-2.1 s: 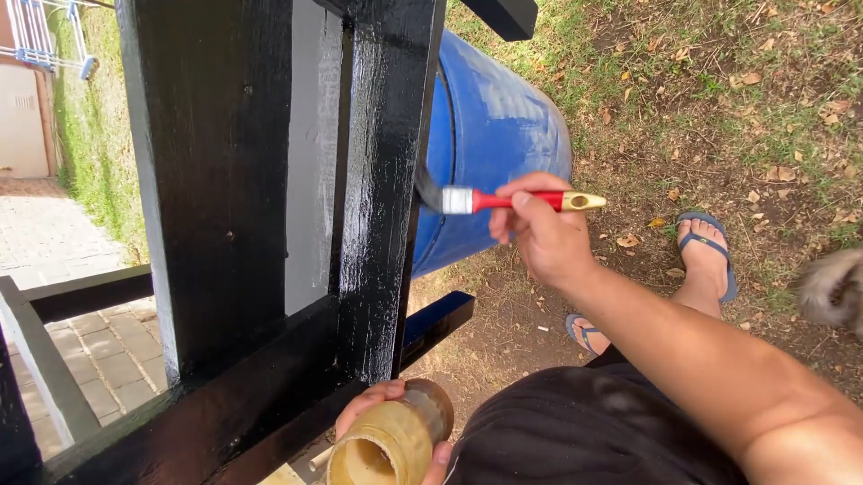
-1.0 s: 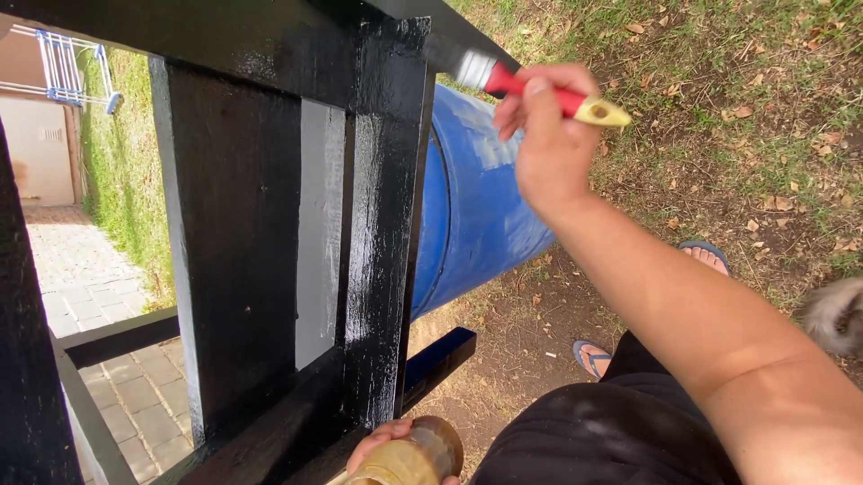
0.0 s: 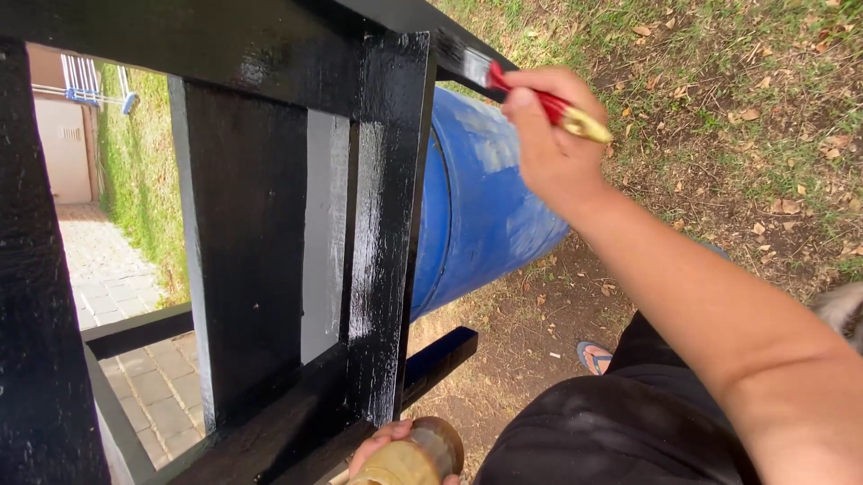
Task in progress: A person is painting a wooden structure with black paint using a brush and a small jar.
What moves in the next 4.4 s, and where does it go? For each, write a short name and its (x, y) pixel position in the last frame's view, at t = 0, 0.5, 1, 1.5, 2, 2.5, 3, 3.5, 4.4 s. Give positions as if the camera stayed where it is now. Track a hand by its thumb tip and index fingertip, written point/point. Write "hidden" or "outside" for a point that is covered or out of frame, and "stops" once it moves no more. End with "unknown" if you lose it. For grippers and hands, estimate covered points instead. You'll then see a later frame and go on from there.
red-handled paintbrush: (526, 92) (494, 230) (462, 219) (473, 367) (447, 400) (418, 382) (412, 363) (364, 259) hidden
small yellowish jar: (407, 458) (412, 466) outside outside outside outside outside outside outside
left hand: (457, 480)/(380, 435) outside/(390, 451) outside/(377, 472) outside outside outside outside outside outside
right hand: (518, 88)/(507, 83) (481, 244)/(509, 259) (462, 222)/(449, 233) (477, 386)/(470, 381) (452, 411)/(439, 405) (414, 375)/(407, 387) (404, 351)/(403, 369) (352, 264)/(362, 253) (345, 362)/(344, 360)

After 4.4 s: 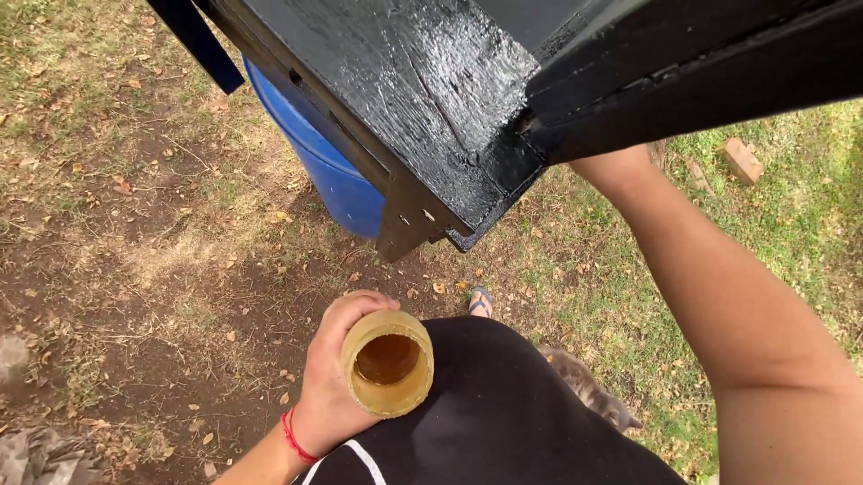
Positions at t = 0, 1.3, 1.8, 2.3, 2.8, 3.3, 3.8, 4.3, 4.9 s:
red-handled paintbrush: hidden (663, 51) (666, 49) (669, 47) (735, 3) (655, 50) (674, 32) (797, 33) outside
small yellowish jar: (387, 360) (472, 339) (439, 352) (454, 344) (571, 310) (641, 280) (594, 248) (612, 204) (760, 114)
left hand: (422, 381)/(387, 312) (506, 353)/(473, 292) (475, 375)/(439, 304) (487, 362)/(455, 293) (609, 330)/(564, 263) (672, 294)/(629, 236) (630, 272)/(587, 200) (647, 224)/(610, 163) (790, 122)/(749, 80)
right hand: (520, 153)/(519, 150) (642, 56)/(640, 63) (556, 105)/(546, 120) (638, 70)/(632, 78) (729, 4)/(719, 21) (654, 52)/(638, 49) (664, 34)/(648, 30) (793, 31)/(785, 24) outside/(855, 14)

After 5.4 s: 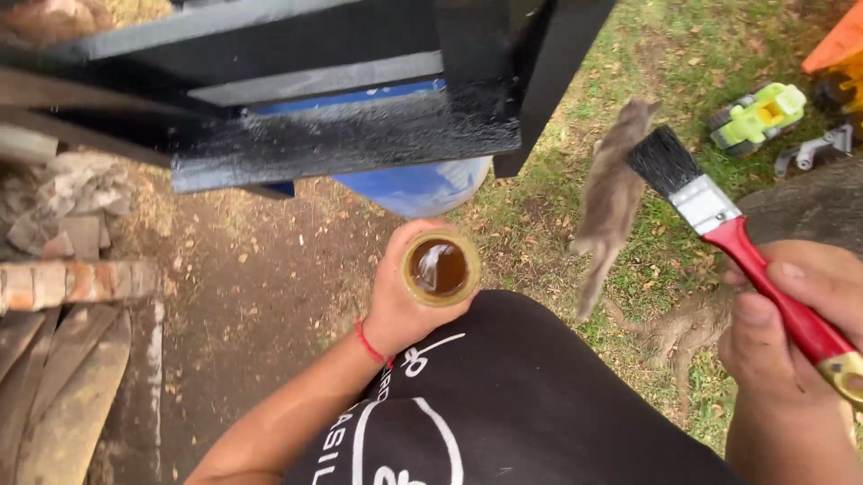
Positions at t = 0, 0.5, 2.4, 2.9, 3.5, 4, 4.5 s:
red-handled paintbrush: (750, 261) (703, 214) hidden (513, 389) (489, 404) (459, 398) (537, 390)
small yellowish jar: (440, 267) (428, 293) (290, 322) (371, 305) (392, 310) (381, 306) (365, 307)
left hand: (477, 292)/(441, 227) (454, 325)/(419, 255) (311, 345)/(289, 286) (402, 328)/(372, 270) (410, 321)/(387, 271) (396, 318)/(369, 266) (383, 327)/(361, 275)
right hand: (756, 291)/(787, 275) (730, 266)/(727, 222) unknown

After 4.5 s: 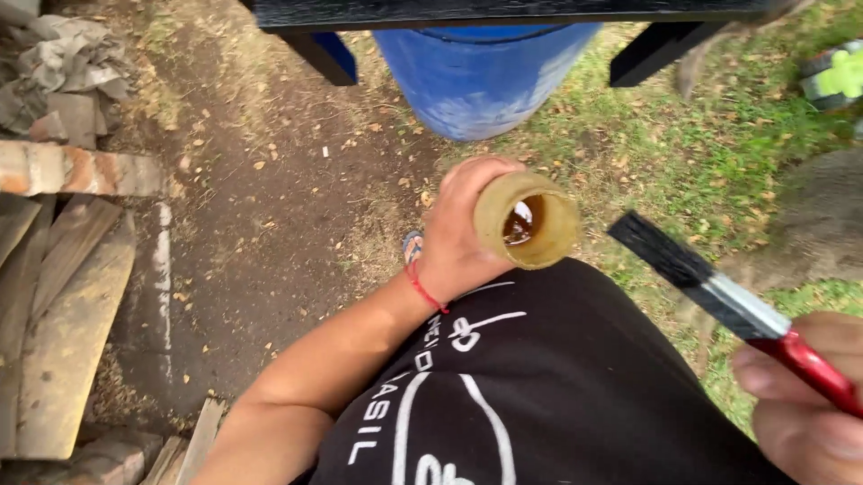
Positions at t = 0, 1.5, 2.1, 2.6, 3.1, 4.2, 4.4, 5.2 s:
red-handled paintbrush: (775, 337) (797, 339) outside (732, 181) (692, 109) (722, 148) (736, 127) (785, 82)
small yellowish jar: (526, 220) (609, 247) (667, 236) (603, 195) (567, 185) (555, 177) (553, 177) (543, 172)
left hand: (549, 246)/(525, 178) (625, 266)/(614, 188) (677, 261)/(680, 184) (625, 228)/(621, 158) (582, 212)/(572, 148) (576, 205)/(550, 141) (573, 203)/(549, 139) (563, 200)/(540, 133)
right hand: (816, 414)/(755, 373) (770, 367)/(814, 317) outside (718, 195)/(728, 178) (680, 122)/(692, 107) (706, 141)/(724, 129) (720, 125)/(742, 114) (774, 81)/(781, 69)

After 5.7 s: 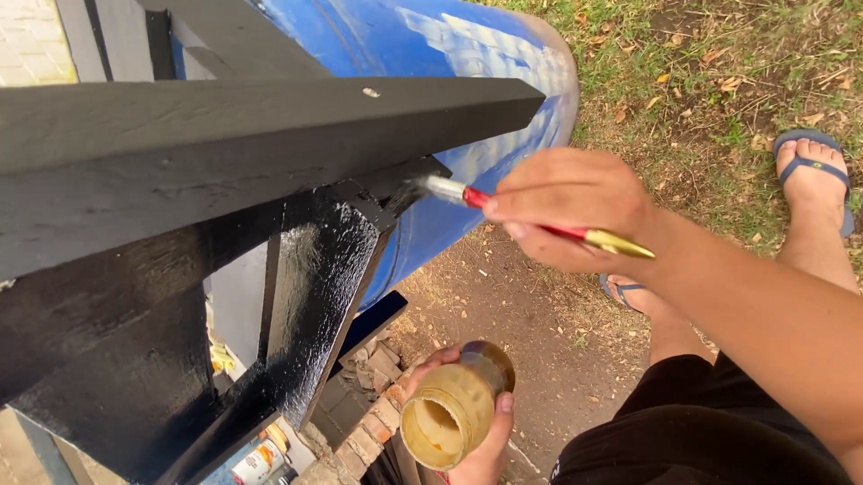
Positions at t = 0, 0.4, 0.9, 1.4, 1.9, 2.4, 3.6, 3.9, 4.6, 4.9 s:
red-handled paintbrush: (519, 216) (527, 263) (525, 227) (544, 218) (576, 220) (465, 118) (483, 80) (505, 66) (507, 118) (482, 131)
small yellowish jar: (456, 404) (455, 402) (457, 410) (454, 425) (450, 424) (442, 443) outside outside outside outside
left hand: (507, 396)/(436, 361) (503, 395)/(435, 358) (505, 405)/(436, 368) (507, 415)/(437, 378) (502, 417)/(432, 381) (497, 431)/(414, 400) outside outside outside outside
right hand: (505, 221)/(492, 215) (520, 263)/(509, 267) (519, 245)/(509, 236) (541, 227)/(526, 227) (561, 229)/(545, 224) (460, 94)/(453, 122) (469, 74)/(457, 101) (481, 68)/(470, 99) (508, 146)/(484, 155) (477, 151)/(457, 165)

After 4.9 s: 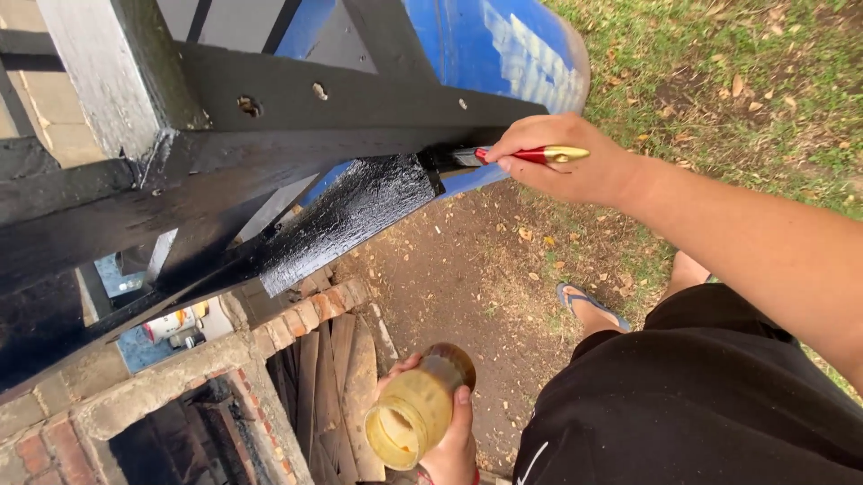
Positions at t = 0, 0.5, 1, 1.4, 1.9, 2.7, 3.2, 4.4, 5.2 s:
red-handled paintbrush: (510, 156) (507, 134) (510, 134) (525, 140) (529, 155) (535, 185) (539, 158) (531, 159) (548, 154)
right hand: (502, 167)/(486, 167) (501, 132)/(488, 138) (504, 127)/(494, 132) (524, 136)/(515, 142) (517, 171)/(500, 167) (531, 199)/(513, 193) (534, 185)/(516, 178) (525, 179)/(509, 175) (541, 167)/(527, 171)

